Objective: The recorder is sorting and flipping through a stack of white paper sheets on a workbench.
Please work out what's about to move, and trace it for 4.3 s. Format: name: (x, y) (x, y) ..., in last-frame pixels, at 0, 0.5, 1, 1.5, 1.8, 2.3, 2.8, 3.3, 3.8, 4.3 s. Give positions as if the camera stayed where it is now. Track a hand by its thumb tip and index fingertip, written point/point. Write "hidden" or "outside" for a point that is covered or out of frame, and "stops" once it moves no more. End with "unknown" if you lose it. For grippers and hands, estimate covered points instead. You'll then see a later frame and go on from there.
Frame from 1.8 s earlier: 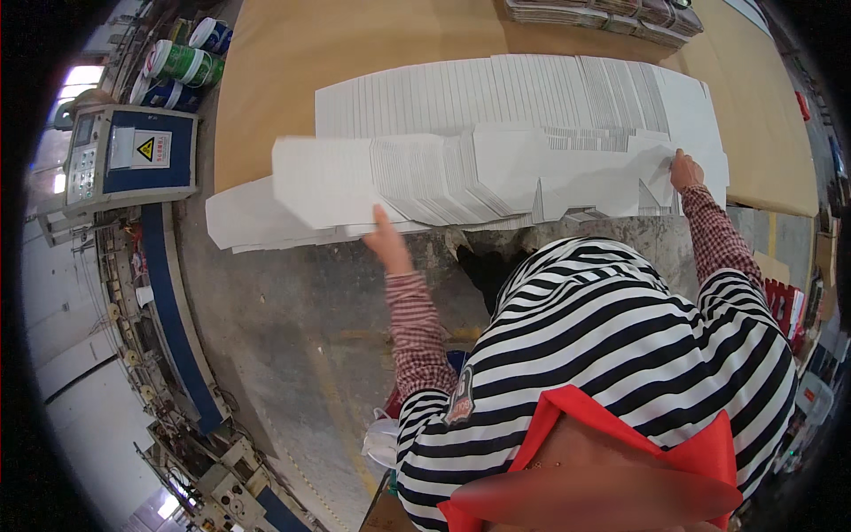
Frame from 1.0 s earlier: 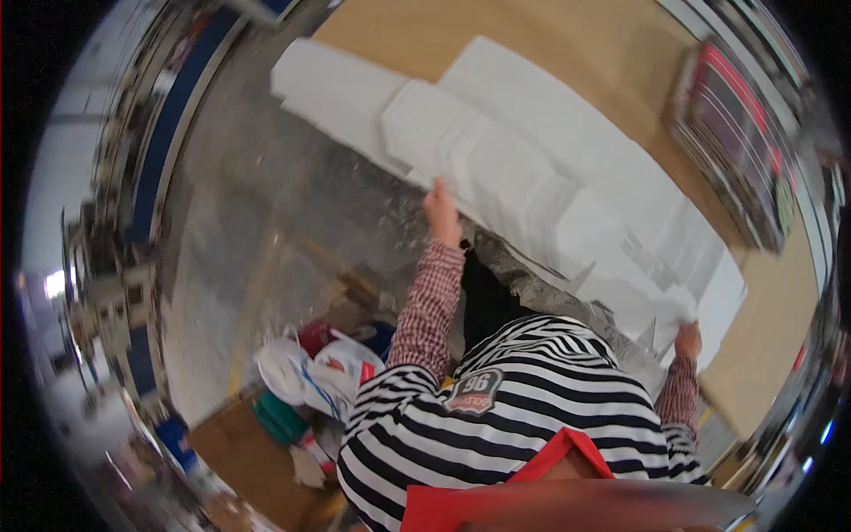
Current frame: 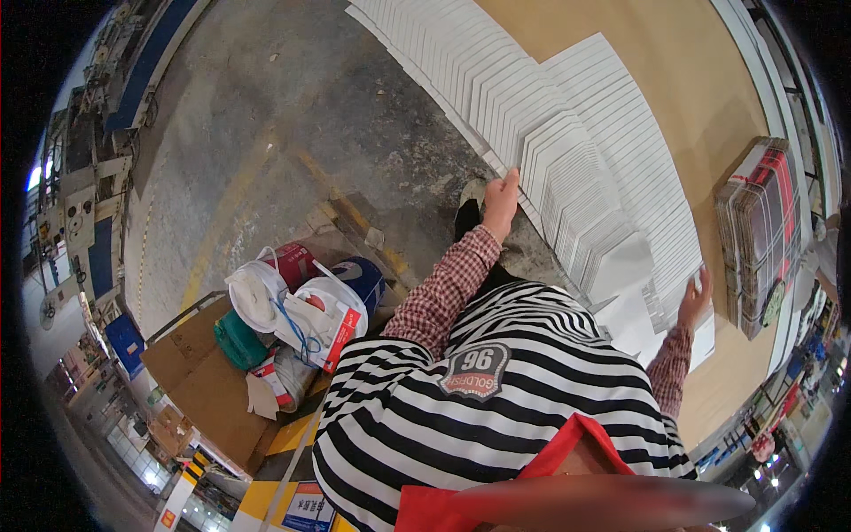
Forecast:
fanned stack of white die-cut paper sheets: (548, 166) (536, 144) (531, 138) (528, 140) (536, 147) (540, 149) (539, 154) (536, 160) (544, 154) (537, 154)
left hand: (513, 170)/(507, 197) (493, 178)/(496, 176) (512, 166)/(501, 124) (504, 160)/(499, 123) (521, 176)/(513, 137) stops
right hand: (693, 279)/(702, 268) (566, 90)/(562, 82) (540, 76)/(548, 79) (541, 82)/(549, 87) (558, 106)/(556, 94) (560, 114)/(558, 98) (557, 106)/(572, 113) (556, 116)/(566, 123) (560, 99)/(565, 89) (562, 107)/(569, 115)

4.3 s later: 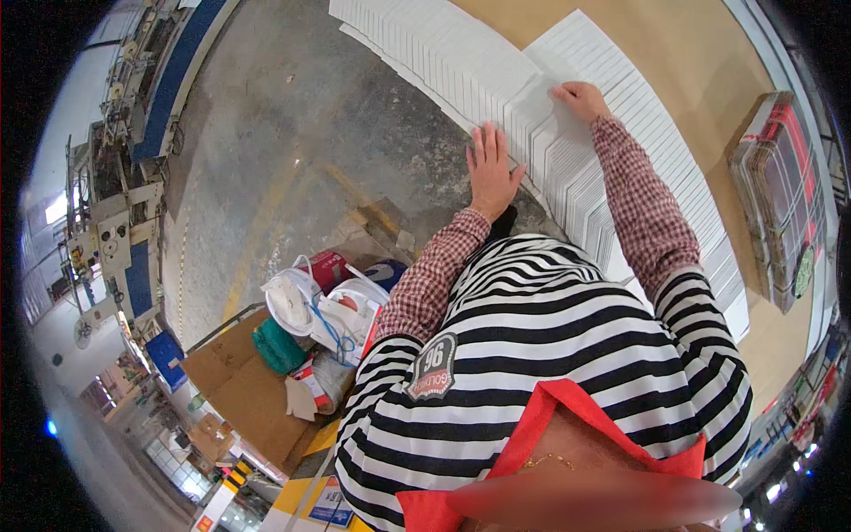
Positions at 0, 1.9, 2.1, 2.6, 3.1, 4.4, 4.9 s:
fanned stack of white die-cut paper sheets: (539, 140) (554, 145) (549, 148) (555, 147) (549, 151) (551, 151) (554, 160)
right hand: (554, 90)/(564, 98) (558, 109)/(569, 108) (559, 110)/(572, 114) (572, 106)/(578, 101) (566, 125)/(583, 126) (573, 116)/(582, 117) (597, 137)/(607, 147)

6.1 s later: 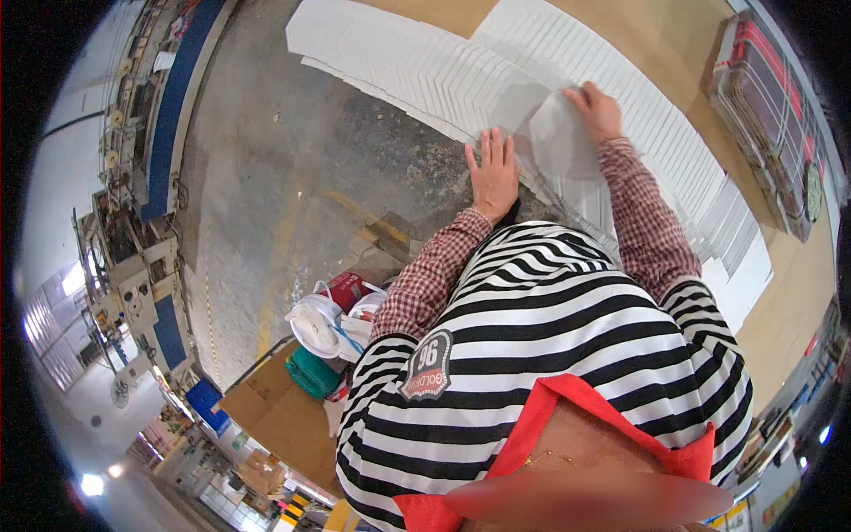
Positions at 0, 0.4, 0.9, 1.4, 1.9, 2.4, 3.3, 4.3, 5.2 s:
fanned stack of white die-cut paper sheets: (543, 133) (532, 135) (529, 140) (528, 136) (555, 150) (556, 174) (633, 229) (583, 175) (545, 138)
left hand: (520, 168)/(508, 139) (515, 165)/(507, 138) (512, 166)/(507, 140) (527, 184)/(503, 153) (525, 196)/(555, 188) (526, 202)/(564, 190) (743, 203)/(749, 185) (575, 198)/(553, 167) (527, 189)/(543, 194)
right hand: (568, 93)/(587, 101) (542, 97)/(561, 100) (545, 100)/(558, 103) (557, 96)/(566, 94) (571, 104)/(569, 91) (611, 173)/(617, 165) (656, 324)/(650, 292) (717, 359)/(717, 353) (574, 101)/(573, 87)

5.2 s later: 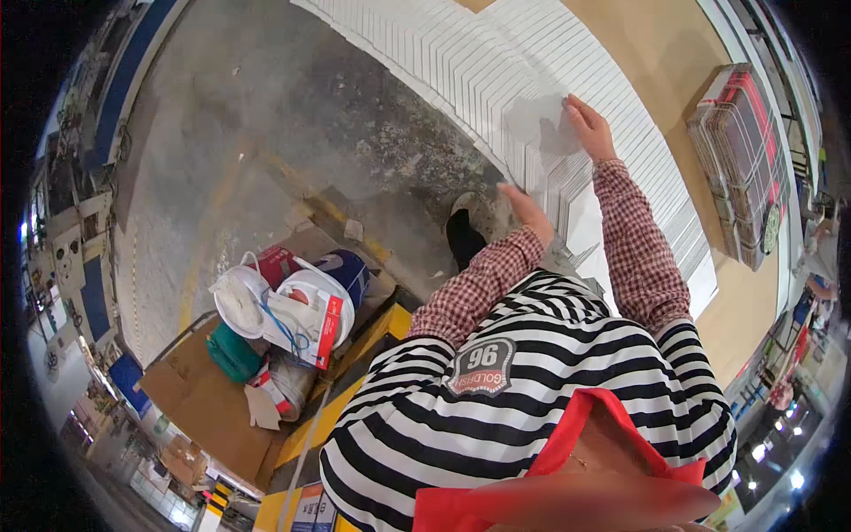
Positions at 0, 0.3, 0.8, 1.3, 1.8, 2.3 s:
fanned stack of white die-cut paper sheets: (535, 140) (547, 144) (561, 153) (588, 211) (577, 209) (592, 206)
left hand: (502, 185)/(512, 193) (487, 188)/(507, 190) (514, 139)/(501, 125) (539, 102)/(534, 105) (487, 160)/(509, 152) (562, 191)/(553, 159)
right hand: (572, 112)/(573, 99) (579, 103)/(574, 94) (647, 166)/(655, 150) (648, 313)/(660, 313) (638, 302)/(652, 296) (635, 297)/(651, 288)

